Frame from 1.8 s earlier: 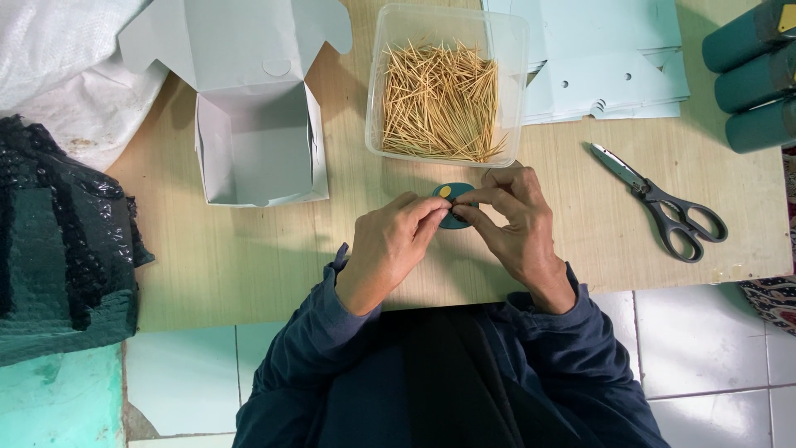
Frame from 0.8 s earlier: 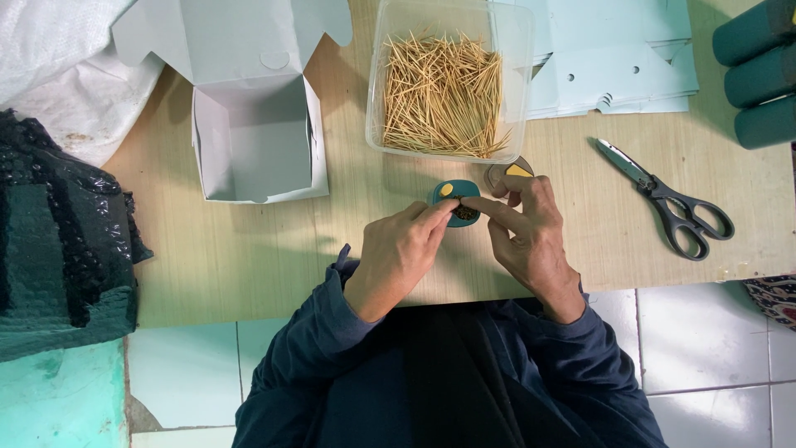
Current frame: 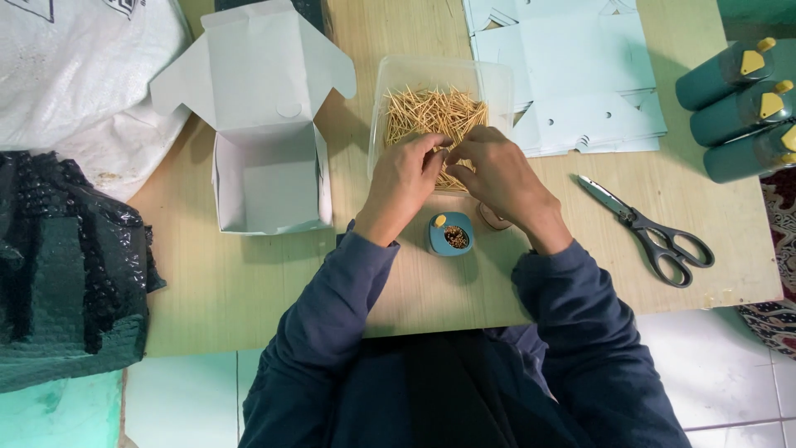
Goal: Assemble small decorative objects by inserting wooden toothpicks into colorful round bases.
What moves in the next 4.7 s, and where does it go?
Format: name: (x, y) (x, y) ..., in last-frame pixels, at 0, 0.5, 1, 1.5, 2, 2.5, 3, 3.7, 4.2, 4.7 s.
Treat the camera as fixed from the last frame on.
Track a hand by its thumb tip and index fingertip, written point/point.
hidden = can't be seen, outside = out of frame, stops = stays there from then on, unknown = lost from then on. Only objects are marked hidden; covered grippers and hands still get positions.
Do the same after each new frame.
left hand: (441, 151)/(451, 143) (442, 147)/(439, 135) (423, 131)/(428, 128) (423, 124)/(424, 122) (433, 133)/(433, 131) (434, 135)/(434, 132) (430, 126)/(428, 121) (443, 136)/(442, 133) (431, 124)/(428, 121) (435, 122)/(432, 119)
right hand: (453, 165)/(451, 163) (447, 132)/(441, 131) (449, 115)/(442, 113) (442, 132)/(438, 135) (459, 104)/(448, 102) (449, 114)/(447, 108) (447, 131)/(444, 127) (446, 115)/(457, 113) (447, 148)/(446, 147) (453, 104)/(452, 100)

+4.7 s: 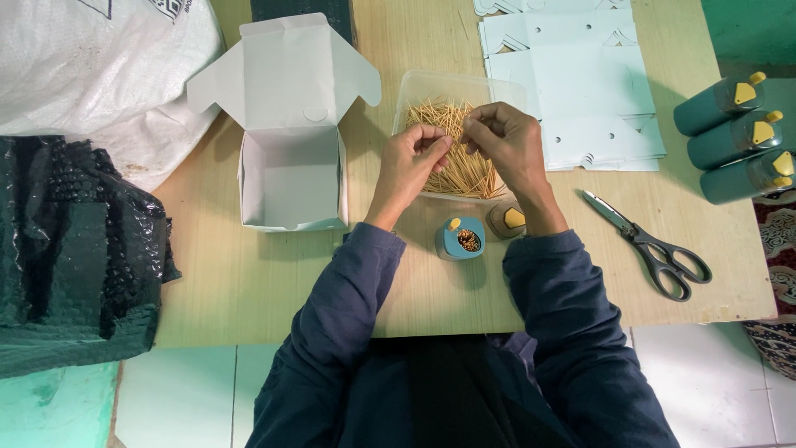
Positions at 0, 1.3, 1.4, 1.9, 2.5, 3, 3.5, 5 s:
small bunch of wooden toothpicks: (449, 138) (496, 247) (498, 245) (474, 245) (474, 249) (477, 252) (477, 252) hidden
left hand: (449, 140)/(446, 137) (487, 254)/(488, 247) (488, 254)/(488, 250) (462, 247)/(469, 241) (464, 256)/(467, 251) (459, 259)/(462, 252) (463, 266)/(473, 248) (455, 188)/(449, 186)
right hand: (466, 124)/(465, 120) (513, 233)/(518, 229) (512, 232)/(516, 231) (484, 238)/(487, 236) (479, 243)/(485, 243) (482, 243)/(484, 237) (491, 243)/(486, 237) (498, 190)/(498, 183)

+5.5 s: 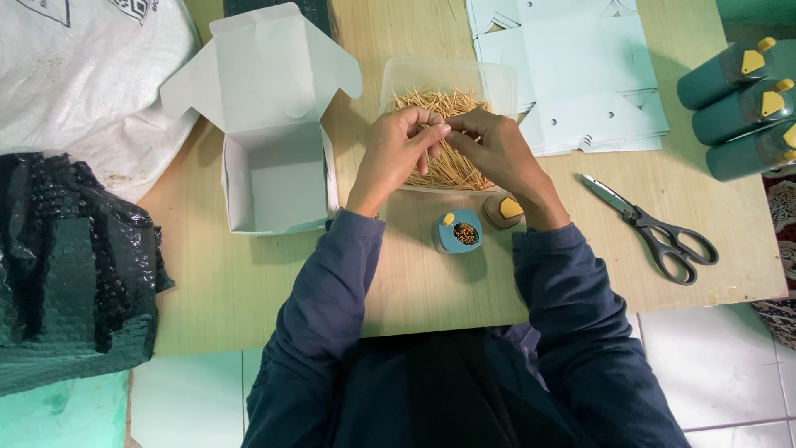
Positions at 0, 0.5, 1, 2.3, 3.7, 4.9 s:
small bunch of wooden toothpicks: (446, 128) (452, 116) (465, 105) (439, 131) (436, 114) (430, 106)
left hand: (446, 129)/(446, 130) (432, 133)/(423, 137) (420, 147)/(417, 159) (442, 147)/(441, 141) (440, 132)/(439, 117) (436, 125)/(437, 107)
right hand: (450, 135)/(441, 131) (456, 115)/(449, 118) (466, 106)/(458, 98) (437, 125)/(439, 125) (459, 114)/(462, 105) (452, 107)/(450, 106)

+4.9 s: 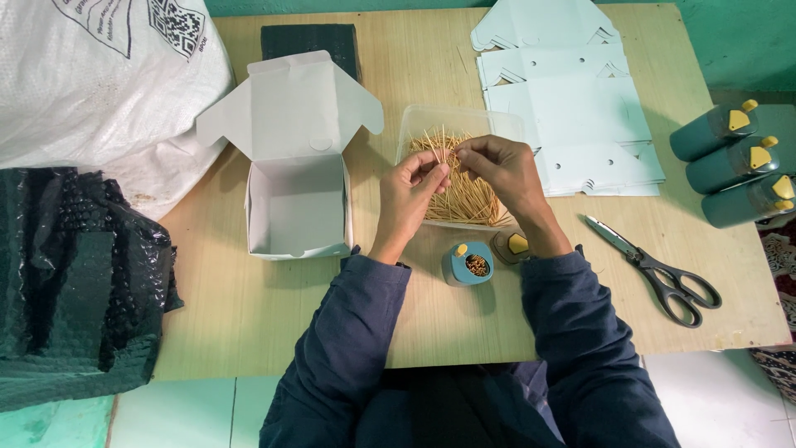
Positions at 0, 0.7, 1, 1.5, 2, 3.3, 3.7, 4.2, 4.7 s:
small bunch of wooden toothpicks: (440, 152) (473, 211) (477, 246) (481, 258) (479, 259) (480, 246) (474, 258) (477, 261) (480, 265)
left hand: (445, 168)/(446, 152) (474, 226)/(475, 215) (474, 267)/(480, 258) (479, 280)/(478, 276) (478, 277)/(479, 274) (464, 247)/(474, 241) (461, 250)/(471, 245) (458, 254)/(472, 252) (458, 259)/(476, 258)
right hand: (459, 153)/(457, 153) (474, 201)/(477, 195) (475, 244)/(480, 234) (487, 249)/(494, 227) (494, 247)/(496, 230) (494, 241)/(496, 240) (478, 253)/(482, 254) (489, 253)/(486, 245) (501, 256)/(496, 246)

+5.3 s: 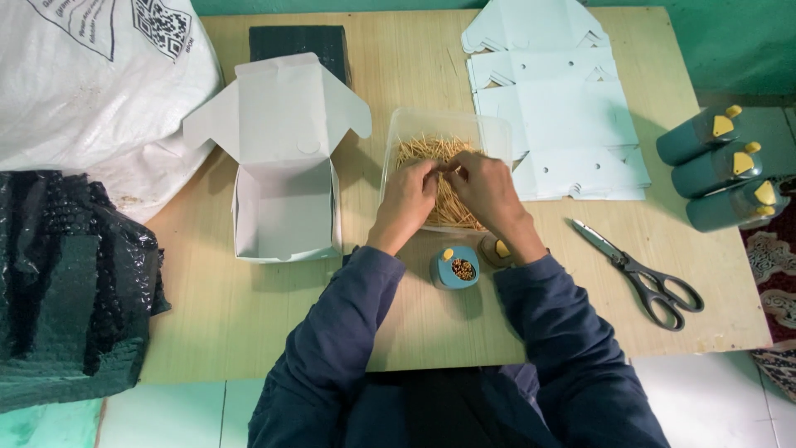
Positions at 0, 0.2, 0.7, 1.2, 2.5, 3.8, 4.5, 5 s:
small bunch of wooden toothpicks: hidden hidden (449, 162) (425, 140) (451, 164) (443, 158) (447, 163) (437, 152)
left hand: (434, 174)/(445, 167) (433, 174)/(442, 168) (449, 166)/(453, 165) (427, 152)/(429, 150) (451, 170)/(452, 163) (444, 164)/(445, 156) (450, 172)/(450, 163) (438, 161)/(440, 156)
right hand: (452, 173)/(448, 169) (453, 184)/(450, 177) (451, 175)/(448, 148) (452, 183)/(443, 178) (456, 150)/(455, 147) (465, 171)/(463, 170) (452, 158)/(456, 156) (448, 191)/(446, 190)

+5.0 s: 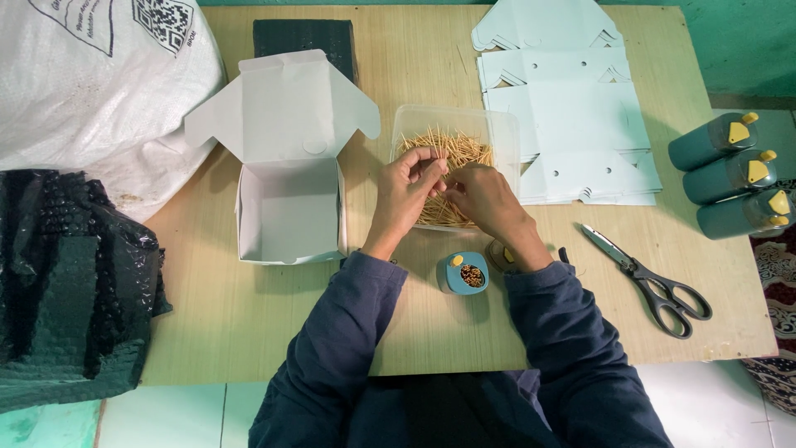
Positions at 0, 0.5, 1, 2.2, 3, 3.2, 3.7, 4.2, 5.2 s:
small bunch of wooden toothpicks: (442, 154) (438, 152) (443, 158) (472, 224) (484, 296) (484, 311) (488, 253) (478, 258) (477, 261)
left hand: (443, 164)/(445, 158) (440, 163)/(442, 158) (442, 167)/(443, 157) (474, 230)/(476, 223) (478, 310)/(482, 303) (476, 316)/(483, 309) (478, 257)/(484, 252) (462, 270)/(469, 258) (462, 276)/(470, 262)
right hand: (451, 193)/(449, 192) (454, 165)/(449, 164) (447, 158)/(450, 157) (486, 239)/(478, 223) (482, 296)/(481, 290) (489, 308)/(488, 300) (494, 249)/(495, 246) (484, 253)/(485, 250) (477, 257)/(486, 252)

